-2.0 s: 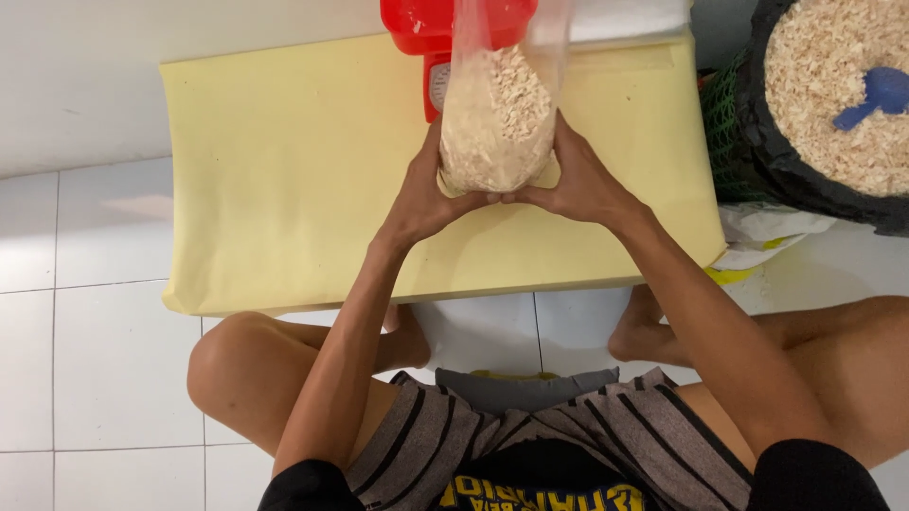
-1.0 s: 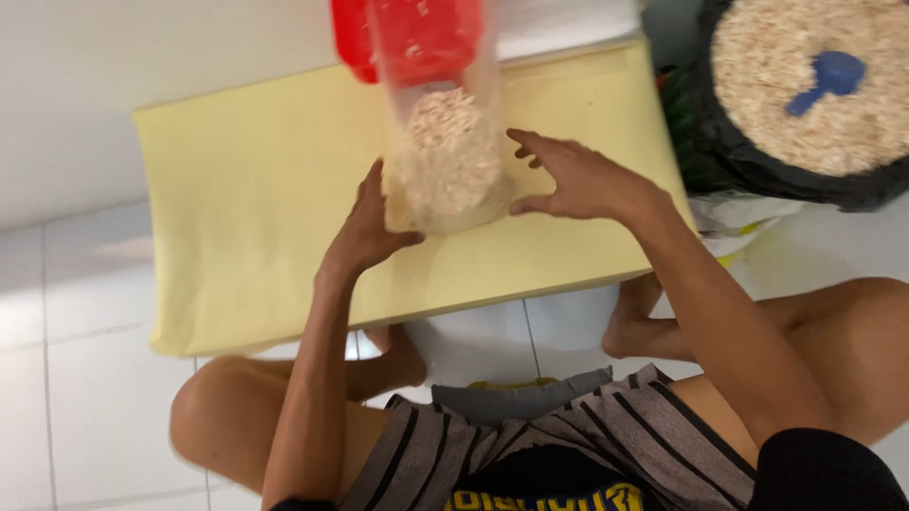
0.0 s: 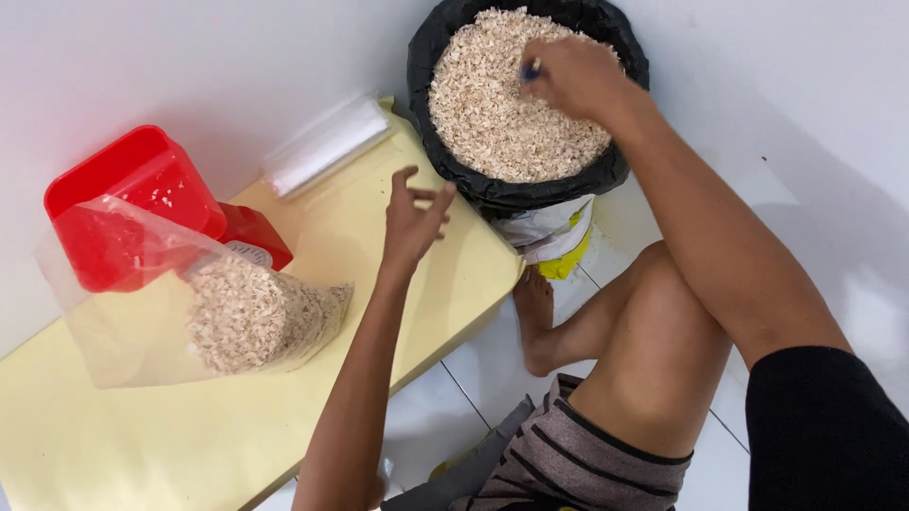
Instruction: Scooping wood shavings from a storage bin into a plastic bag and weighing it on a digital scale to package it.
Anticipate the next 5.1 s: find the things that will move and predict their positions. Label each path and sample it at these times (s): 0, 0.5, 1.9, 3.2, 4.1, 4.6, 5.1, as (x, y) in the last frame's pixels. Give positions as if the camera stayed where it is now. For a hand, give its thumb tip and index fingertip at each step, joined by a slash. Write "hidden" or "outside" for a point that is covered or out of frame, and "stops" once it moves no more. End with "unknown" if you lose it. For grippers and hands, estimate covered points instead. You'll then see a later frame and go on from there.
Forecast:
clear plastic bag of wood shavings: (227, 305) (227, 305) (227, 305) (231, 303) (207, 325) (208, 308) (219, 304)
blue plastic scoop: (531, 71) (559, 116) (540, 57) (30, 320) (74, 406) (78, 190) (517, 49)
left hand: (451, 191)/(414, 172) (453, 165)/(423, 148) (448, 169)/(414, 151) (13, 397)/(13, 401) outside (9, 379)/outside (403, 253)/(400, 210)
right hand: (529, 92)/(528, 78) (554, 77)/(565, 86) (585, 31)/(571, 31) (143, 187)/(146, 217) (162, 326)/(171, 333) (252, 161)/(223, 151) (543, 4)/(543, 12)

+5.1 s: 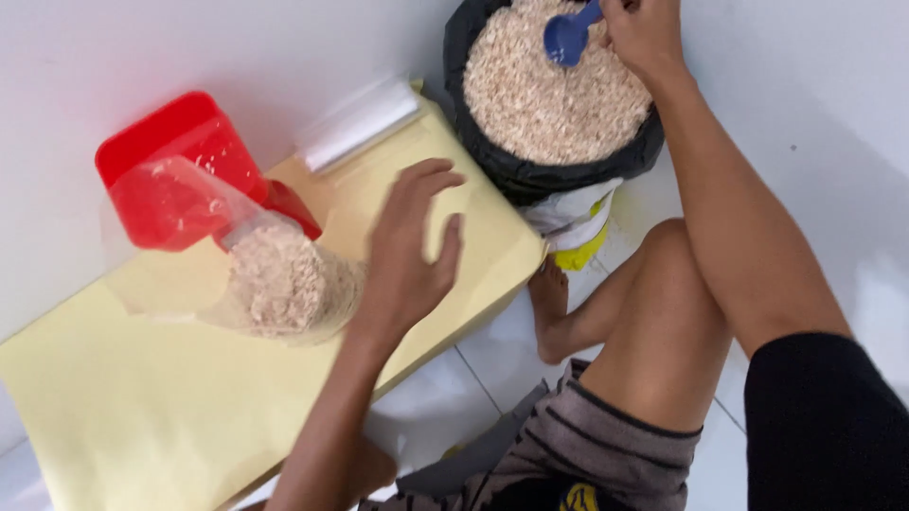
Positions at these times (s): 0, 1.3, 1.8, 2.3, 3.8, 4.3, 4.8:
clear plastic bag of wood shavings: (263, 267) (263, 267) (263, 267) (254, 293) (277, 263) stops
blue plastic scoop: (572, 33) (596, 40) (578, 8) (244, 128) (430, 8) (585, 10) (598, 50)
left hand: (457, 224)/(459, 180) (508, 207)/(495, 133) (221, 260)/(228, 211) (134, 325)/(132, 324) (50, 356)/(0, 305) (512, 166)/(475, 121) (506, 148)/(468, 107)
right hand: outside (645, 10)/(631, 12) outside (278, 48)/(274, 65) outside outside (614, 21)/(607, 29)

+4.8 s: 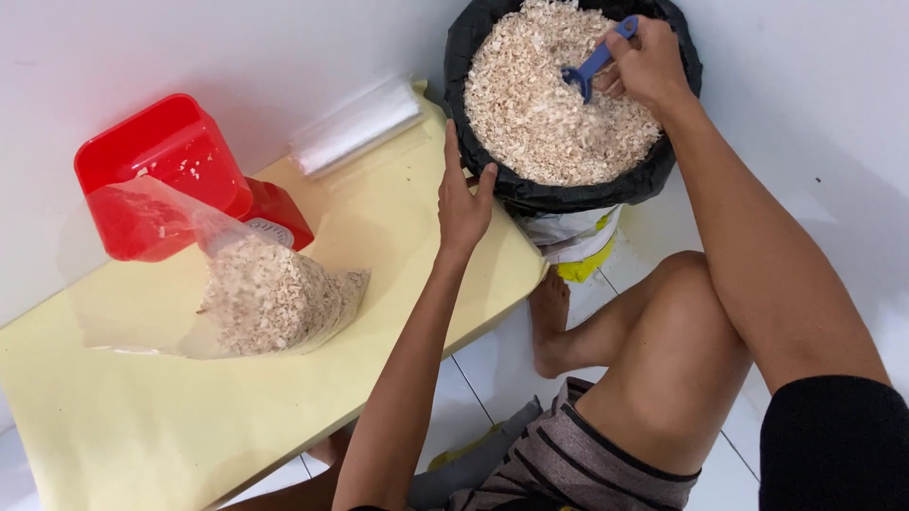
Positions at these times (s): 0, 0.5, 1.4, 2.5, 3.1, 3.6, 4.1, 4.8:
clear plastic bag of wood shavings: (244, 287) (244, 287) (244, 287) (222, 312) (205, 336) (251, 312) (240, 298) (221, 296)
blue plastic scoop: (592, 65) (587, 63) (584, 60) (151, 194) (112, 372) (98, 389) (72, 370) (74, 389)
left hand: (491, 169)/(451, 126) (487, 173)/(455, 126) (485, 177)/(453, 126) (73, 349)/(65, 350) (170, 383)/(102, 344) (289, 369)/(233, 294) (298, 362)/(205, 284) (276, 346)/(207, 280)
right hand: (609, 36)/(602, 43) (635, 29)/(621, 34) (634, 21)/(620, 26) (249, 58)/(248, 88) (211, 304)/(215, 290) (191, 313)/(194, 308) (174, 297)/(186, 283) (170, 300)/(182, 285)

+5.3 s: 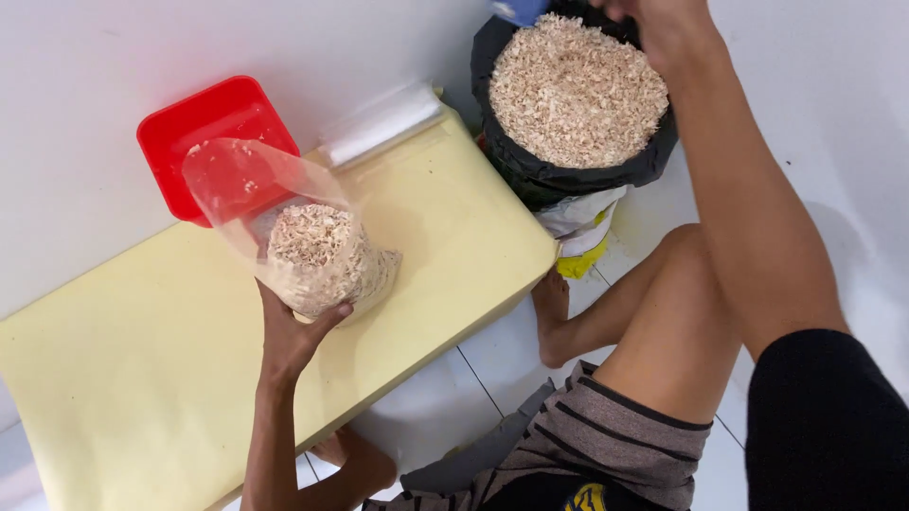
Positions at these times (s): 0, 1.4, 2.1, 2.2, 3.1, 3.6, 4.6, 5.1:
clear plastic bag of wood shavings: (305, 238) (312, 219) (294, 221) (290, 224) (315, 210) (300, 215) (307, 221) (307, 221)
left hand: (348, 312)/(281, 247) (367, 297)/(276, 232) (352, 304)/(240, 230) (344, 313)/(240, 235) (357, 305)/(285, 243) (344, 304)/(265, 244) (335, 359)/(311, 337) (492, 252)/(476, 224)

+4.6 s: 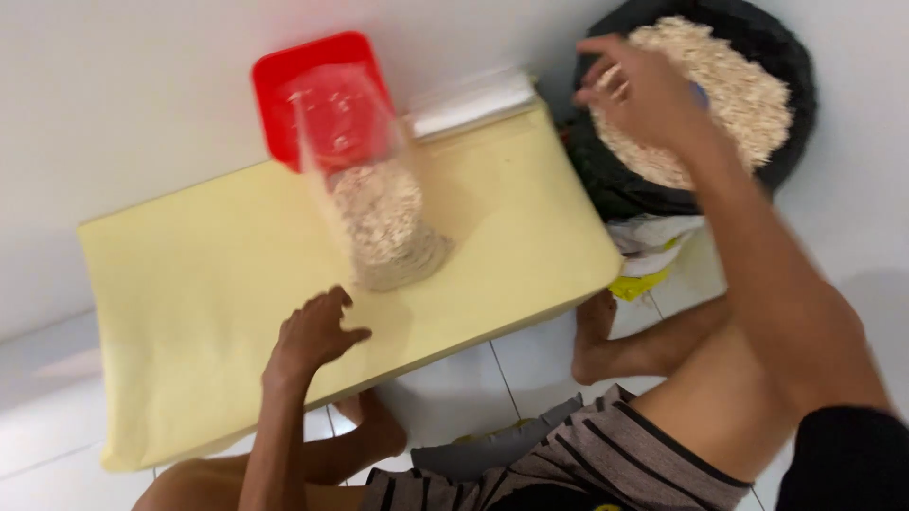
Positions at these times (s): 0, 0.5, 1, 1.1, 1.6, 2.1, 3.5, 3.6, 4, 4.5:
blue plastic scoop: (697, 97) (670, 102) (700, 132) (695, 128) (706, 96) (703, 90) (398, 106) (363, 108) (349, 163) (357, 174)
left hand: (364, 333)/(346, 306) (542, 263)/(529, 231) (608, 156)/(575, 108) (608, 157)/(578, 107) (597, 160)/(574, 108) (596, 161)/(571, 108) (304, 204)/(305, 188) (308, 196)/(301, 196) (302, 210)/(306, 190) (295, 225)/(288, 218)
right hand: (584, 105)/(580, 52) (668, 117)/(671, 102) (727, 81)/(728, 86) (726, 79)/(724, 86) (746, 76)/(742, 68) (751, 68)/(753, 66) unknown

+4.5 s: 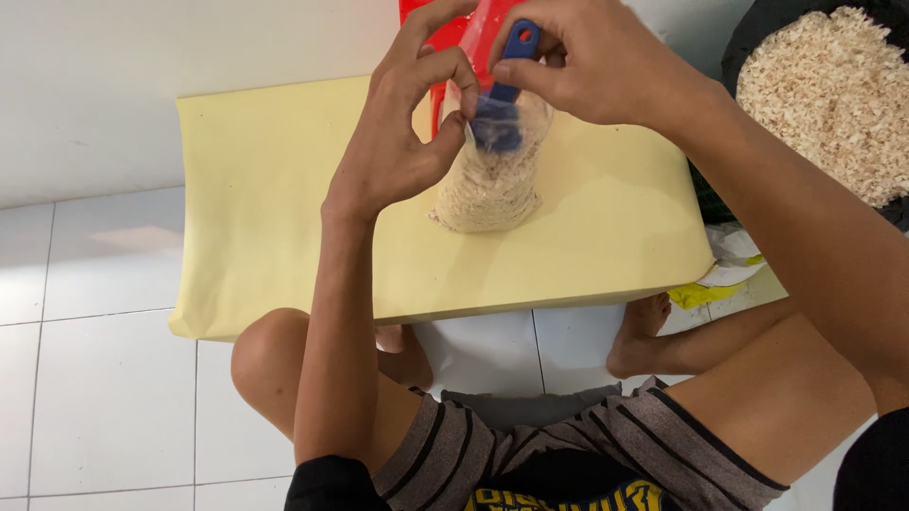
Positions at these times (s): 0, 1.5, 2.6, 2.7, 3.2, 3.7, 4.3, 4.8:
clear plastic bag of wood shavings: (490, 153) (479, 139) (467, 144) stops
blue plastic scoop: (501, 105) (553, 66) (750, 7) (822, 28) (863, 106) (832, 107) (859, 119) (850, 127)
left hand: (457, 130)/(459, 120) (425, 84)/(430, 77) (431, 83)/(458, 37) (446, 72)/(474, 23) (723, 154)/(728, 106) (728, 142)/(717, 103) (722, 141)/(705, 103) (721, 141)/(704, 105)
right hand: (509, 81)/(507, 67) (575, 47)/(576, 37) outside/(831, 12) outside/(884, 31) (906, 71)/(908, 75) (865, 85)/(863, 89) (879, 108)/(866, 112) outside/(887, 126)

